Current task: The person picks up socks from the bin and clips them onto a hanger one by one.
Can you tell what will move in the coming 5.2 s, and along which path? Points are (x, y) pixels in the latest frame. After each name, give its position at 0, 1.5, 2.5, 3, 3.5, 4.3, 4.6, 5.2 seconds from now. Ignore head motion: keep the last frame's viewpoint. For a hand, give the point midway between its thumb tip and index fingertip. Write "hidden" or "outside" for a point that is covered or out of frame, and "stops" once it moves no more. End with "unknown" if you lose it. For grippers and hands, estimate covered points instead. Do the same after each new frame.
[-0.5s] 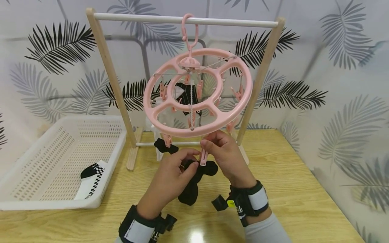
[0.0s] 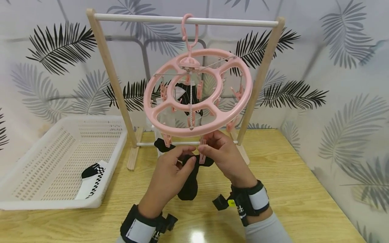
pink round clip hanger: (198, 91) (195, 91) (190, 92) (190, 93) (190, 94) (186, 92) stops
black sock: (190, 179) (177, 162) stops
left hand: (197, 151) (183, 130) (170, 123) (167, 122) (165, 122) (162, 121) (160, 121) (157, 120)
right hand: (200, 141) (197, 141) (232, 127) (222, 125) (213, 132) (208, 137) stops

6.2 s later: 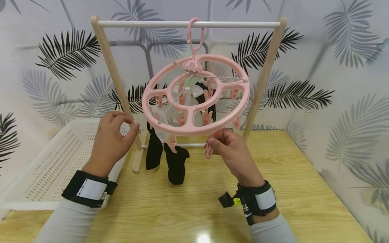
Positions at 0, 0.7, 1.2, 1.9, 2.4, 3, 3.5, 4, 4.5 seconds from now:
white sock with black checkered pattern: (99, 181) (99, 181) (99, 181) (99, 182) (104, 171) (106, 158) (106, 149) (118, 144) (156, 176)
left hand: (140, 125) (111, 135) (121, 158) (115, 164) (119, 147) (113, 138) (113, 129) (129, 129) (161, 150)

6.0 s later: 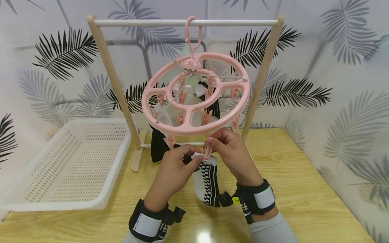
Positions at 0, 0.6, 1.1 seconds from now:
white sock with black checkered pattern: (207, 181) (212, 170) (215, 162)

